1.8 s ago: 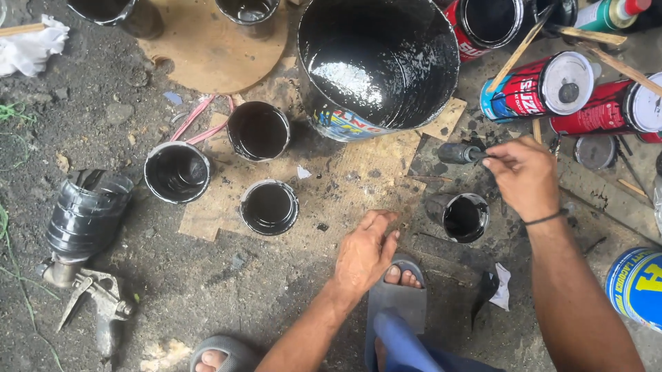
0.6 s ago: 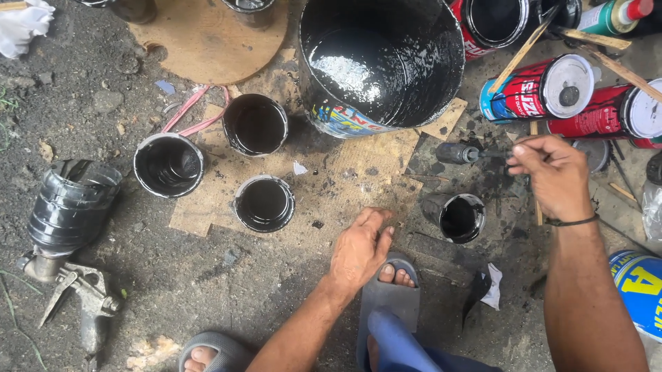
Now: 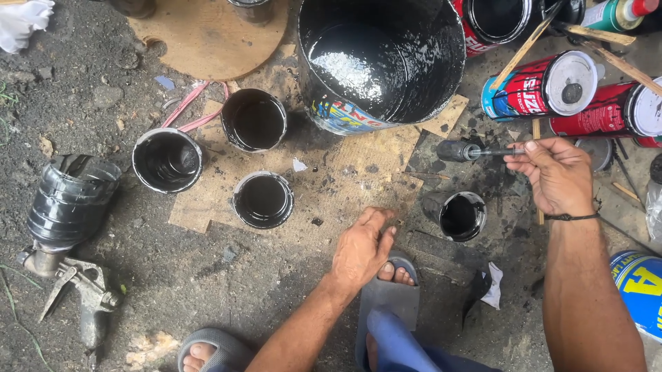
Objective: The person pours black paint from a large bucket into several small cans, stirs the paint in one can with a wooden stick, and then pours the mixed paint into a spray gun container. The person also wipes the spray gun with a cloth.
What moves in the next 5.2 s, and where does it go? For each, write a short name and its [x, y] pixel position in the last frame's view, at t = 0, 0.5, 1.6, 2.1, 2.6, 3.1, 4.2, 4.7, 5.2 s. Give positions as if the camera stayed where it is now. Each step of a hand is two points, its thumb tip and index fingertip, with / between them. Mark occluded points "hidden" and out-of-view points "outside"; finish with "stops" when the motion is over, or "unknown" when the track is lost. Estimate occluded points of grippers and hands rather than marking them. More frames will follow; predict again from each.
wooden stirring stick with black tip: [524, 49] [524, 49] [524, 49] [524, 49] [554, 19] [551, 24] outside [462, 241] [466, 277]
small paint-stained dropper: [501, 152] [501, 154] [271, 197] [351, 200] [348, 223] stops
left hand: [391, 229]/[395, 214] [390, 228]/[392, 214] [263, 219]/[252, 192] [281, 223]/[247, 193] [285, 215]/[246, 181] [282, 216]/[248, 185] [286, 220]/[242, 187] [322, 246]/[322, 249] [355, 244]/[345, 253]
right hand: [526, 145]/[526, 146] [529, 146]/[528, 149] [268, 206]/[260, 205] [371, 201]/[375, 200] [505, 78]/[504, 65] [511, 74]/[513, 65] outside [513, 243]/[523, 242] [497, 287]/[504, 283]

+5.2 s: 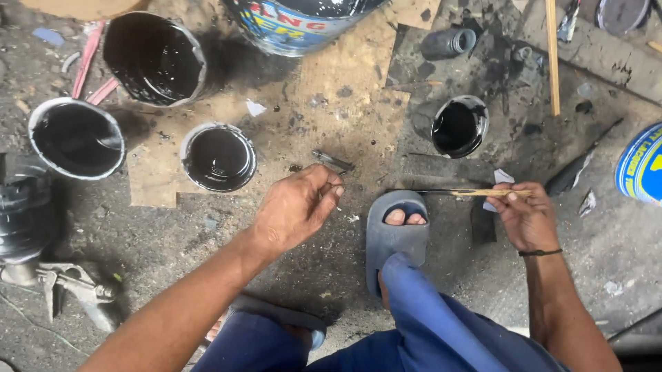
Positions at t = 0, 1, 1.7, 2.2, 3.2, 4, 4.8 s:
wooden stirring stick with black tip: [474, 192] [513, 199] [422, 207] [434, 161] [419, 162] [409, 165] [400, 170]
left hand: [336, 188]/[326, 201] [358, 206]/[360, 203] [329, 200]/[333, 212] [339, 208]/[343, 213] [339, 222]/[345, 211] [340, 208]/[348, 215] [249, 200]/[209, 180]
right hand: [508, 197]/[516, 192] [553, 218]/[551, 221] [446, 227]/[458, 207] [476, 157]/[484, 155] [461, 156]/[462, 154] [425, 184]/[441, 181] [414, 177]/[423, 167]

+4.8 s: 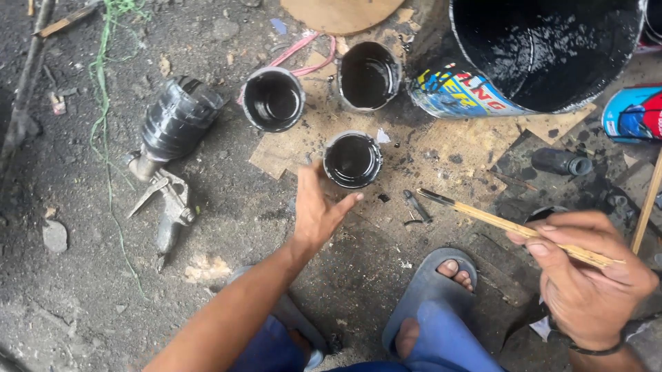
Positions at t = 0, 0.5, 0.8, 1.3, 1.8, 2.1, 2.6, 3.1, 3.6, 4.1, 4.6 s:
small plastic cup of black paint: [352, 161] [362, 173] [392, 178] [409, 183] [415, 181] [418, 179] [419, 181] [419, 177] stops
wooden stirring stick with black tip: [514, 227] [392, 185] [414, 174] [420, 207] [437, 177] [435, 203] [444, 183] [442, 180] [434, 202] [444, 180] [441, 166]
left hand: [358, 196]/[327, 167] [372, 187]/[353, 151] [402, 200]/[382, 152] [416, 204]/[396, 153] [419, 205]/[406, 152] [421, 201]/[407, 149] [424, 205]/[409, 149] [421, 202]/[409, 149] [422, 202]/[409, 148] [420, 196]/[406, 145] [427, 201]/[408, 147]
right hand: [532, 236]/[545, 232] [396, 205]/[395, 190] [423, 193]/[424, 195] [434, 207]/[442, 212] [442, 204]/[447, 205] [447, 205]/[453, 208] [451, 202]/[448, 201] [453, 196]/[449, 192] [453, 198]/[455, 207] [453, 196]/[447, 194] [450, 190]/[452, 191]

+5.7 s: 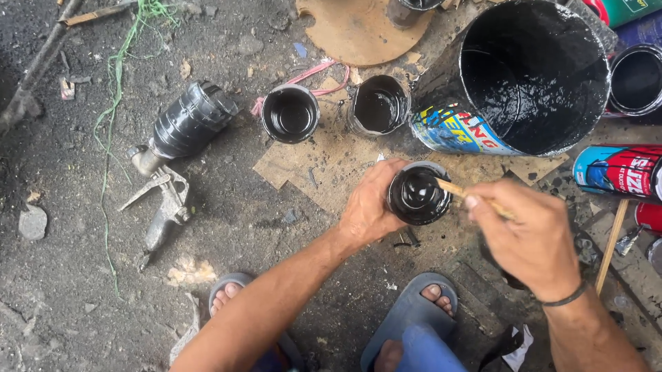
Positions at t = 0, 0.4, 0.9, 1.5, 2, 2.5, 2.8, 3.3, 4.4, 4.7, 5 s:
wooden stirring stick with black tip: [460, 193] [457, 194] [440, 222] [452, 196] [440, 220] [429, 203] [444, 204] [442, 220] [447, 200] [441, 203] [434, 223]
right hand: [466, 210]/[459, 206] [470, 209]/[464, 208] [456, 221]/[450, 222] [459, 218]/[456, 213] [464, 220]/[456, 223] [447, 224]/[442, 219] [454, 222]/[454, 225] [465, 220]/[458, 221] [451, 220]/[445, 219] [457, 219]/[453, 215] [446, 233]/[444, 238]

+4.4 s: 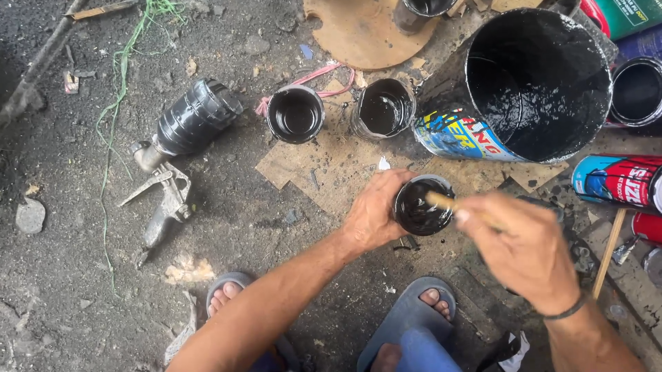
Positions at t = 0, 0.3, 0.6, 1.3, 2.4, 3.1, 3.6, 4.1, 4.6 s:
wooden stirring stick with black tip: [451, 205] [445, 207] [438, 226] [432, 220] [454, 192] [460, 201] [465, 199] [456, 214] [444, 223]
left hand: [427, 227]/[415, 176] [424, 225]/[416, 174] [422, 224]/[418, 176] [424, 229]/[420, 178] [421, 239]/[417, 180] [426, 235]/[422, 179] [437, 226]/[425, 175] stops
right hand: [455, 224]/[449, 223] [461, 223]/[456, 219] [450, 236]/[447, 241] [451, 228]/[449, 227] [464, 201]/[460, 194] [464, 206]/[459, 206] [467, 217]/[462, 217] [465, 222]/[464, 225] [464, 221]/[459, 223]

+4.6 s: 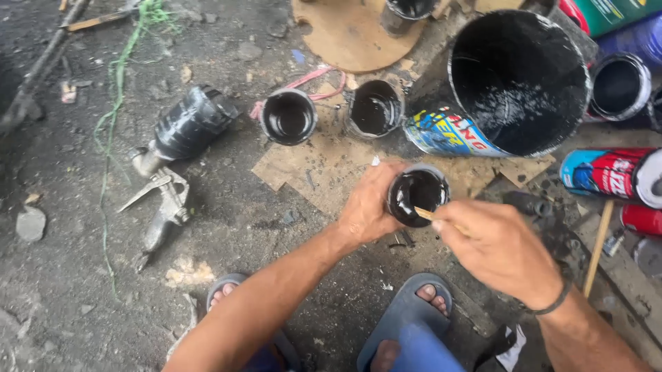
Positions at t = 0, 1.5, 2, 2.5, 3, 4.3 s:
small plastic cup of black paint: [418, 195] [417, 196] [416, 195] [415, 196] [416, 196] [410, 178]
wooden stirring stick with black tip: [429, 216] [443, 192] [431, 210] [429, 217] [435, 208] [442, 226]
left hand: [423, 218]/[409, 171] [418, 217]/[406, 170] [415, 218]/[408, 169] [417, 219]/[407, 168] [418, 217]/[406, 170] [410, 205]/[397, 158]
right hand: [448, 213]/[444, 215] [447, 212]/[447, 214] [444, 216]/[444, 217] [443, 213]/[441, 217] [452, 209]/[448, 211] [479, 273]/[466, 262]

